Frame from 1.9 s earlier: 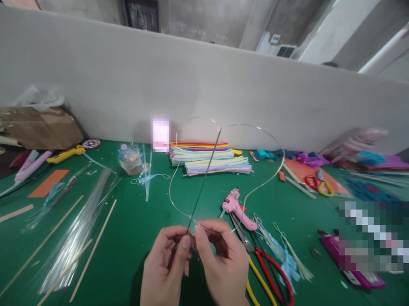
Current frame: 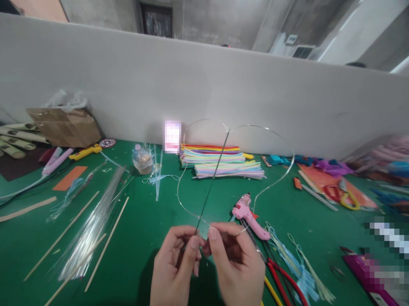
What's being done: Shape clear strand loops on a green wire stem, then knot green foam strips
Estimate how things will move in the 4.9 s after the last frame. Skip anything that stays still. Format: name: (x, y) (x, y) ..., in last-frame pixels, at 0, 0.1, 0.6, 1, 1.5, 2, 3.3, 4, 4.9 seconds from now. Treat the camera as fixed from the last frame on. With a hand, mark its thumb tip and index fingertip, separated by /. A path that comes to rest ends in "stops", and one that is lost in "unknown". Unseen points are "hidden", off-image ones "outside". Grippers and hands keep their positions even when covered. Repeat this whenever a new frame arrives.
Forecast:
green wire stem with clear loops: (213, 180) (213, 181) (211, 179) (211, 179) (221, 180) (229, 184) (228, 183) (223, 182) (221, 182)
clear tape roll: (143, 161) (143, 161) (143, 161) (143, 161) (143, 161) (143, 161) (143, 161) (118, 166) (119, 172)
left hand: (197, 233)/(195, 233) (198, 233)/(196, 233) (199, 231)/(196, 232) (198, 231)/(193, 239) (205, 232)/(195, 244) (186, 224)/(186, 225) unknown
right hand: (211, 229)/(209, 230) (211, 230)/(209, 231) (205, 232)/(206, 227) (199, 234)/(195, 231) (203, 232)/(195, 234) (213, 227)/(206, 233) (211, 225)/(207, 230) (208, 226)/(204, 230) (208, 226)/(205, 234)

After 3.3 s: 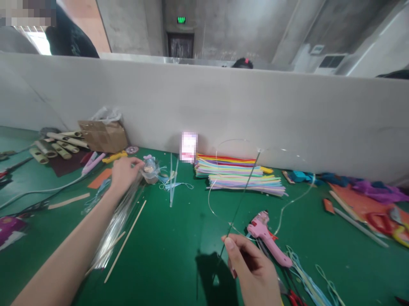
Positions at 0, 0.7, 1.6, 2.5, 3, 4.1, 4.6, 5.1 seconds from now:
green wire stem with clear loops: (243, 196) (237, 194) (236, 194) (226, 194) (217, 197) (220, 199) (220, 198) (217, 200)
clear tape roll: (151, 173) (142, 171) (144, 176) (145, 178) (148, 177) (119, 175) (114, 179) (107, 183)
right hand: (224, 237)/(220, 241) (221, 237)/(216, 241) (221, 237)/(217, 245) (212, 241)/(209, 248) (207, 239)/(203, 249) (208, 241)/(205, 246) (207, 241)/(206, 245) (203, 241)/(202, 247)

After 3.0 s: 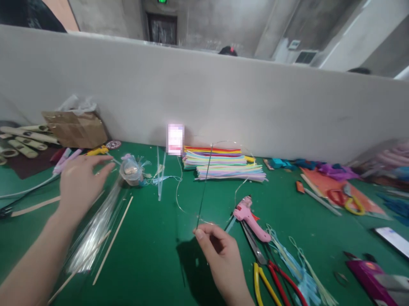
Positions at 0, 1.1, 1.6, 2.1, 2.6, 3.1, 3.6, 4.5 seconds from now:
clear tape roll: (132, 173) (100, 173) (93, 177) (85, 183) (80, 183) stops
left hand: (115, 161)/(114, 161) (91, 159)/(84, 160) unknown
right hand: (196, 228)/(193, 237) (197, 230)/(195, 234) (196, 230)/(196, 233) (192, 231)/(192, 236) (191, 235)/(189, 242) stops

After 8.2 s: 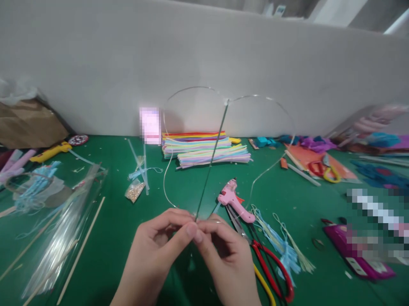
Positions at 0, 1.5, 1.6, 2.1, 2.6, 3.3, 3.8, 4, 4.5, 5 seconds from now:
green wire stem with clear loops: (212, 162) (211, 162) (211, 162) (211, 162) (211, 162) (214, 166) (204, 167) (205, 169) (213, 168) (216, 166)
left hand: (197, 222)/(196, 227) (196, 226)/(196, 233) (196, 226)/(196, 232) (195, 223)/(195, 229) (195, 223)/(195, 231) (191, 220)/(185, 212) (183, 218)/(178, 207) (186, 219)/(175, 208) (190, 221)/(175, 208) (191, 221)/(177, 208)
right hand: (192, 229)/(187, 236) (202, 219)/(198, 222) (202, 220)/(198, 222) (202, 219)/(199, 220) (202, 220)/(198, 222) (201, 221)/(198, 221) (194, 222)/(192, 221) (196, 221)/(193, 222) stops

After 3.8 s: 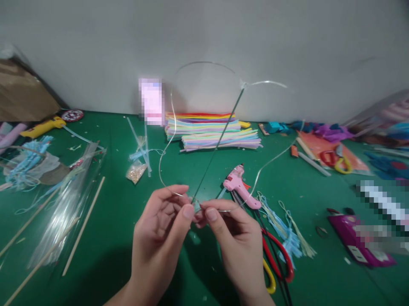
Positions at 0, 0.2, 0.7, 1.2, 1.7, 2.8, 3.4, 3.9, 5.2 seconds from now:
green wire stem with clear loops: (217, 146) (218, 148) (228, 147) (232, 145) (237, 146) (240, 145) (225, 133) (242, 130) (244, 125)
left hand: (190, 202)/(185, 190) (194, 203)/(182, 191) (199, 205)/(181, 191) (200, 206)/(183, 191) (199, 206)/(183, 191) (198, 207)/(182, 193) (191, 202)/(170, 186) (189, 205)/(160, 202) (189, 209)/(167, 204)
right hand: (204, 207)/(202, 206) (205, 206)/(203, 207) (208, 207)/(204, 208) (208, 206)/(205, 207) (208, 207)/(205, 208) (209, 210)/(207, 206) (200, 210)/(200, 196) (193, 215)/(194, 210) (203, 215)/(202, 208)

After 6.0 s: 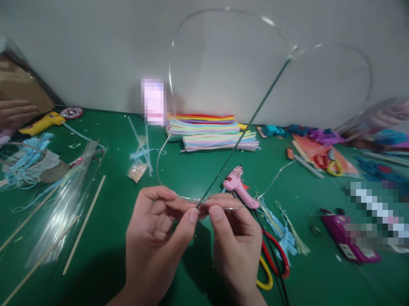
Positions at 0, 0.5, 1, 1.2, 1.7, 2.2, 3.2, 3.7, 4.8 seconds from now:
green wire stem with clear loops: (243, 133) (239, 138) (227, 140) (227, 145) (235, 148) (252, 148) (242, 148) (231, 148) (240, 153)
left hand: (195, 204)/(174, 197) (193, 204)/(173, 198) (195, 202)/(175, 195) (200, 202)/(179, 196) (205, 206)/(186, 198) (208, 212)/(200, 203) (208, 208)/(187, 193) (208, 206)/(186, 192) (211, 208)/(193, 194)
right hand: (210, 205)/(208, 207) (210, 205)/(207, 204) (207, 203)/(206, 195) (210, 205)/(210, 194) (219, 209)/(221, 196) (214, 212)/(217, 207) (211, 211)/(218, 210) (209, 219)/(211, 208) (217, 207)/(223, 202)

